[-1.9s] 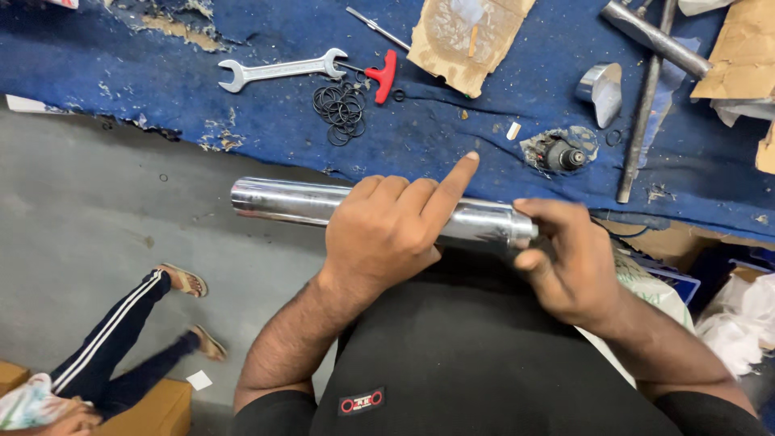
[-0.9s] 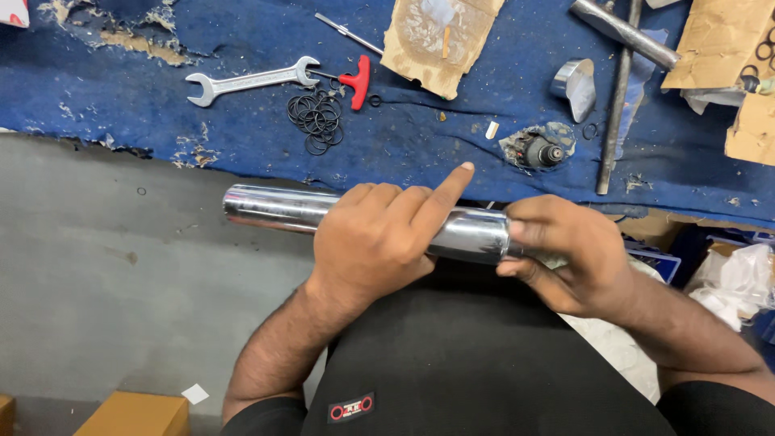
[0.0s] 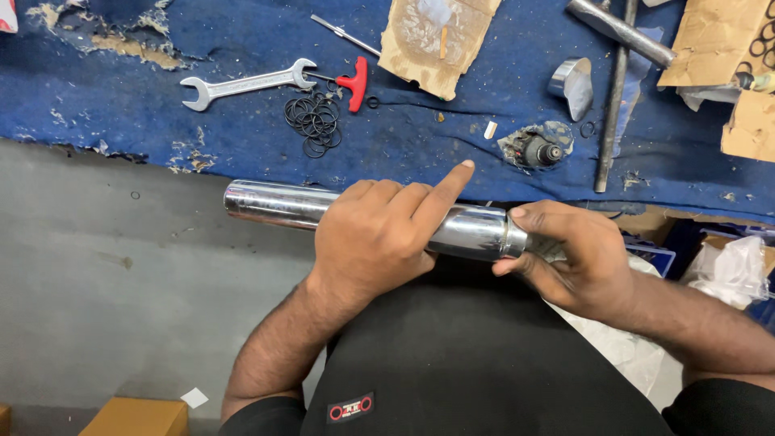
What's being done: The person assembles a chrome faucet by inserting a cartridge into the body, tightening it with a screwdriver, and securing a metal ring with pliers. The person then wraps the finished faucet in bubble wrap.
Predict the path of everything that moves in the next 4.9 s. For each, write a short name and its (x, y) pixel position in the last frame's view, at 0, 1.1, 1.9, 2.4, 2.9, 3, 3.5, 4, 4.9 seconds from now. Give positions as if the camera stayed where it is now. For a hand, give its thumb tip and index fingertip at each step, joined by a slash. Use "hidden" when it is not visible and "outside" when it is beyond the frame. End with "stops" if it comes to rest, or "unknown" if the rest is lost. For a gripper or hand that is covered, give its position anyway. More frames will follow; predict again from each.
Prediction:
chrome faucet body with cartridge: (375, 220) (390, 220) (437, 234) (494, 215) (462, 162) (469, 164) (480, 185) (496, 178) (495, 191)
steel two-pronged wrench: (622, 33) (622, 33) (622, 33) (622, 33) (624, 6) (622, 9) (569, 171) (634, 143) (654, 190)
chrome ring nut: (516, 235) (498, 240) (519, 257) (509, 209) (482, 114) (491, 114) (514, 142) (574, 138) (598, 176)
left hand: (419, 227)/(465, 162) (435, 236)/(475, 176) (474, 256)/(515, 202) (504, 214)/(533, 146) (494, 172)/(501, 88) (500, 177)/(512, 100) (508, 205)/(533, 142) (484, 221)/(552, 120) (523, 262)/(520, 165)
right hand: (495, 264)/(517, 215) (517, 255)/(513, 250) (516, 298)/(548, 255) (540, 213)/(570, 179) (596, 17)/outside (595, 10)/outside (532, 208)/(524, 161) (547, 189)/(548, 132) (554, 216)/(562, 163)

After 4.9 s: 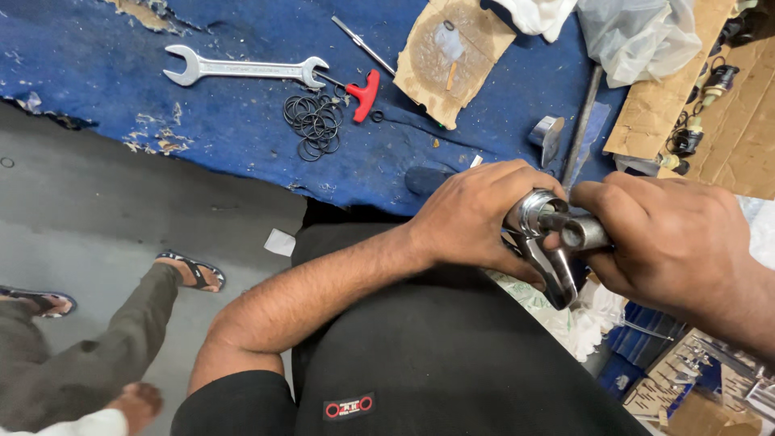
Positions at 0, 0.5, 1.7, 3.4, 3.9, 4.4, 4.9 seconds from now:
chrome faucet body with cartridge: (523, 218) (500, 188) (507, 197) hidden hidden (448, 183) (464, 170)
steel two-pronged wrench: (612, 230) (614, 195) (687, 148) (588, 123) stops
white cloth: (535, 12) (535, 12) (535, 12) (535, 12) (535, 12) (535, 12) outside
chrome ring nut: (542, 214) (541, 180) hidden (558, 58) stops
bunch of three chrome ring nuts: hidden hidden hidden outside outside outside (534, 45)
left hand: (541, 283)/(554, 198) (559, 296)/(509, 215) (503, 230)/(483, 242) unknown
right hand: (567, 245)/(585, 201) (561, 204)/(595, 176) (635, 147)/(655, 142) outside outside outside outside

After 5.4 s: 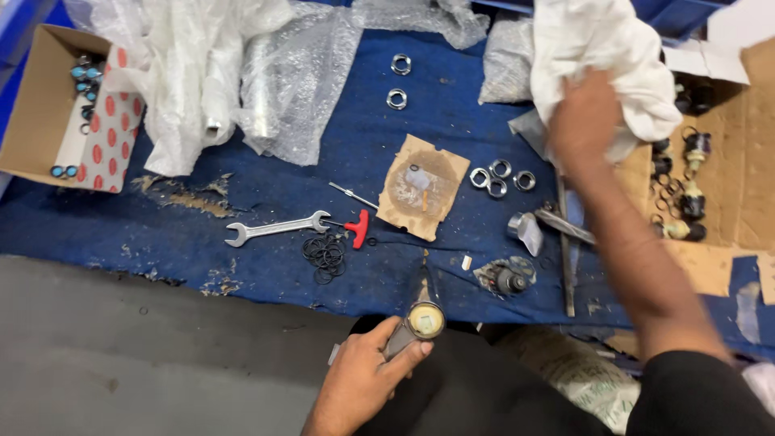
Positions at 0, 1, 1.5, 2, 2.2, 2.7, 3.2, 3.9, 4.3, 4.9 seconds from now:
chrome faucet body with cartridge: (424, 309) (429, 285) (461, 286) (470, 292) (461, 292) (435, 307) (398, 336) (435, 336) (448, 307) (459, 282)
red T-handle hex key: (357, 228) (357, 228) (357, 228) (357, 228) (357, 228) (357, 228) (357, 251) (515, 391) (582, 376) (582, 379)
white cloth: (599, 67) (571, 154) (571, 154) (571, 154) (571, 154) (571, 154) (571, 154) hidden hidden hidden
chrome ring nut: (397, 99) (530, 198) (496, 296) (495, 307) (489, 299) (486, 272) (483, 252) stops
left hand: (429, 345)/(414, 343) (434, 316)/(442, 307) (504, 336)/(501, 316) (506, 350)/(509, 333) (501, 346)/(502, 319) (441, 352)/(443, 336) (412, 371)/(380, 314) (437, 384)/(428, 311) (459, 337)/(429, 269) (474, 310)/(432, 261)
right hand: (560, 102)/(560, 92) (532, 196)/(530, 182) (505, 322)/(499, 286) (515, 330)/(493, 300) (491, 325)/(498, 288) (549, 308)/(546, 274) (373, 259)/(353, 259) (524, 393)/(526, 372) (584, 395)/(595, 366) (566, 380)/(602, 380)

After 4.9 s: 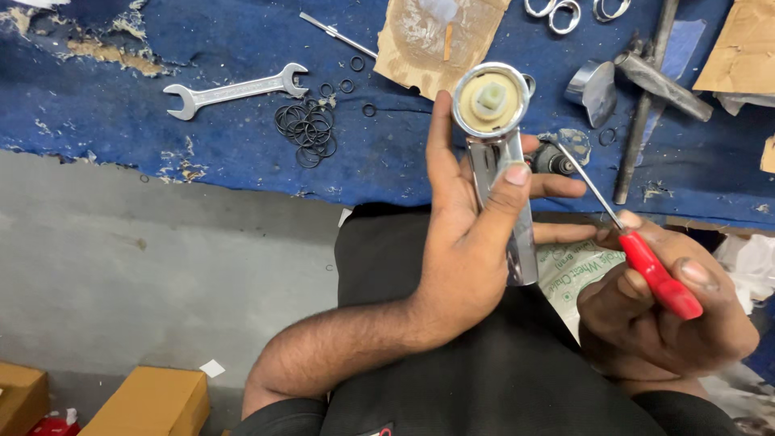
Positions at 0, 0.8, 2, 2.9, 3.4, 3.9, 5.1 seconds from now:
chrome faucet body with cartridge: (492, 131) (613, 132) (483, 215) (532, 188) (552, 182) (552, 178) (559, 183)
red T-handle hex key: (651, 266) (744, 277) (340, 71) stops
long steel rod: (645, 99) (645, 99) (645, 99) (645, 99) (645, 99) (645, 99) (751, 62)
chrome ring nut: (528, 85) (528, 85) (550, 79) (584, 226) (642, 210) (624, 203) (578, 175)
left hand: (512, 174)/(450, 99) (672, 218)/(594, 130) (482, 277)/(466, 193) (571, 267)/(561, 162) (604, 267)/(571, 158) (603, 257)/(566, 163) (565, 210)/(547, 132)
right hand: (626, 266)/(687, 271) (741, 281)/outside (538, 101)/(541, 66) (634, 256)/(576, 227) (621, 251)/(659, 175) (611, 214)/(631, 173) (727, 176)/(736, 165)

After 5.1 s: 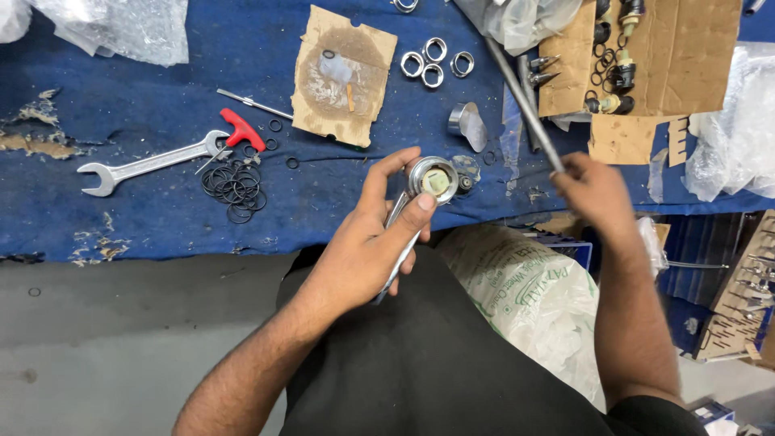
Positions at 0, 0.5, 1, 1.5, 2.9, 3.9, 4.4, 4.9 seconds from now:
steel two-pronged wrench: (529, 102) (538, 103) (539, 203) (519, 197) (636, 217) (438, 156) stops
long steel rod: (521, 97) (452, 136) stops
chrome ring nut: (434, 179) (435, 187) (440, 196) (442, 196) (450, 193) (443, 197) (453, 200) (449, 199)
left hand: (428, 203)/(410, 156) (429, 211)/(414, 161) (435, 220)/(419, 170) (437, 222)/(421, 172) (433, 238)/(427, 158) (438, 238)/(422, 158) (443, 234)/(422, 158) (447, 237)/(423, 161)
right hand: (549, 177)/(553, 169) (539, 128)/(545, 128) (528, 228)/(550, 197) (522, 225)/(538, 193) (590, 236)/(605, 216) (461, 219)/(450, 186) (443, 226)/(441, 173) (447, 240)/(462, 166)

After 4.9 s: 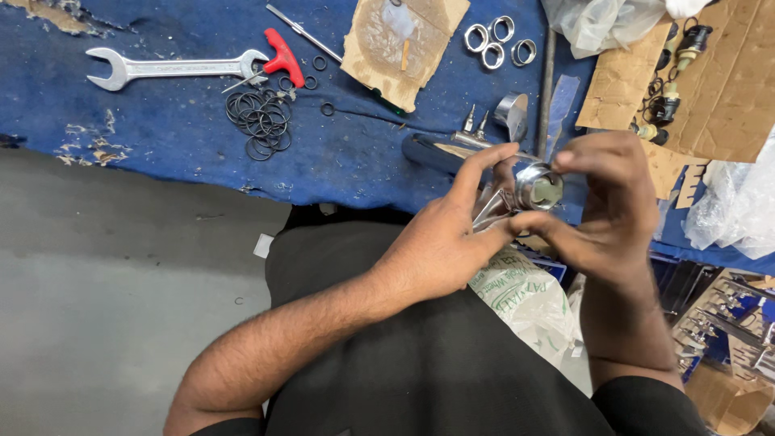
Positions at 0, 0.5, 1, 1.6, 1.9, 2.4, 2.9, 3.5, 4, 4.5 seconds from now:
chrome faucet body with cartridge: (494, 172) (489, 170) (493, 161) (377, 185) (404, 178) (433, 158) (428, 162) (433, 162) (419, 156) (429, 172)
steel two-pronged wrench: (496, 147) (496, 147) (496, 147) (480, 141) (502, 143) (584, 121) (549, 122) (557, 129) (558, 142) (550, 169)
chrome ring nut: (540, 188) (535, 185) (538, 173) (385, 170) (418, 164) (449, 158) (443, 164) (450, 163) (453, 160) (451, 188)
left hand: (519, 227)/(507, 144) (511, 225)/(504, 142) (514, 219)/(500, 137) (404, 219)/(368, 132) (421, 213)/(405, 111) (408, 184)/(451, 127) (411, 186)/(446, 133) (413, 190)/(443, 126) (497, 334)/(474, 229) (525, 114)/(498, 98)
right hand: (521, 229)/(569, 156) (527, 229)/(574, 166) (524, 216)/(572, 156) (476, 152)/(472, 121) (490, 159)/(500, 134) (533, 200)/(486, 188) (513, 168)/(463, 135) (510, 173)/(466, 130) (488, 167)/(483, 129) (495, 204)/(476, 168)

